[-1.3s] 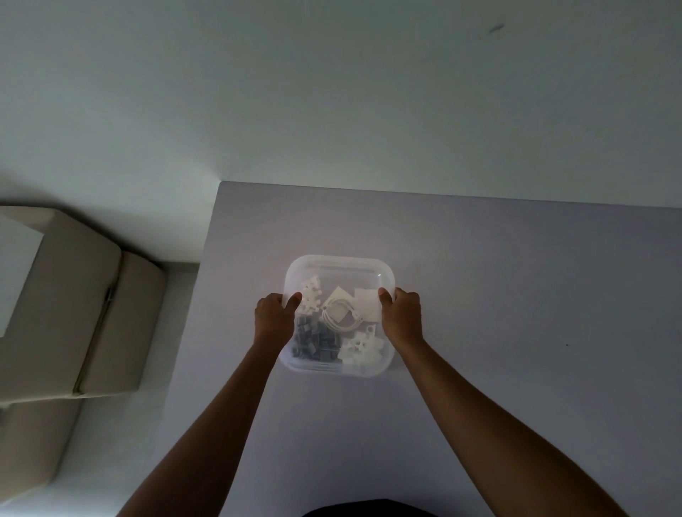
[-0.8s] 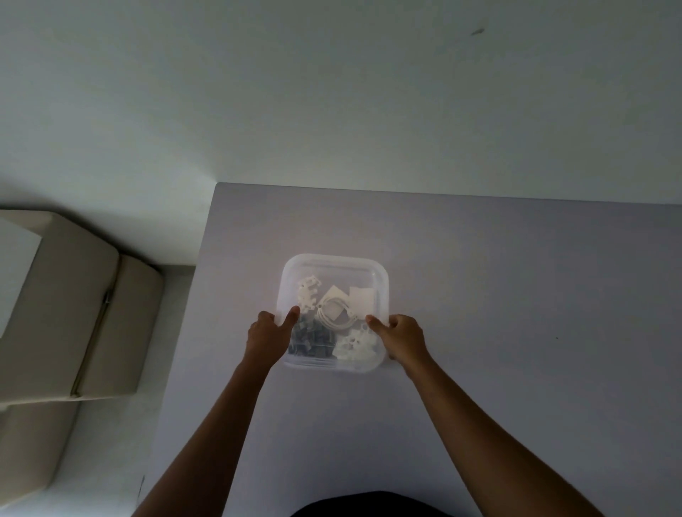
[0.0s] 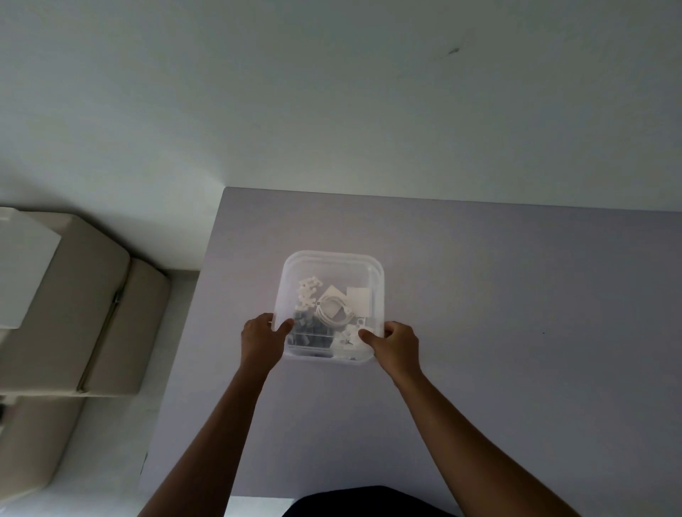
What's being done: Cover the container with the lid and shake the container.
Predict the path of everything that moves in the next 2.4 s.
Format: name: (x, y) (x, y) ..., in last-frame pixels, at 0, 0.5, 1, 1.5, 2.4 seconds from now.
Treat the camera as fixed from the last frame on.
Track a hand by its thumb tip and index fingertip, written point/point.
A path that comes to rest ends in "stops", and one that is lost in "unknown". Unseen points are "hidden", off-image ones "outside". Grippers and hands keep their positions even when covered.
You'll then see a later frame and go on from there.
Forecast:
clear lidded plastic container of small parts: (329, 307) (329, 310) (331, 306) (332, 305) (455, 251)
left hand: (291, 319)/(279, 327) (291, 327)/(280, 336) (292, 300)/(275, 298) (298, 287)/(284, 262) (423, 249)/(405, 251)
right hand: (359, 332)/(373, 342) (364, 337)/(377, 358) (369, 322)/(388, 304) (366, 301)/(382, 270) (498, 264)/(503, 265)

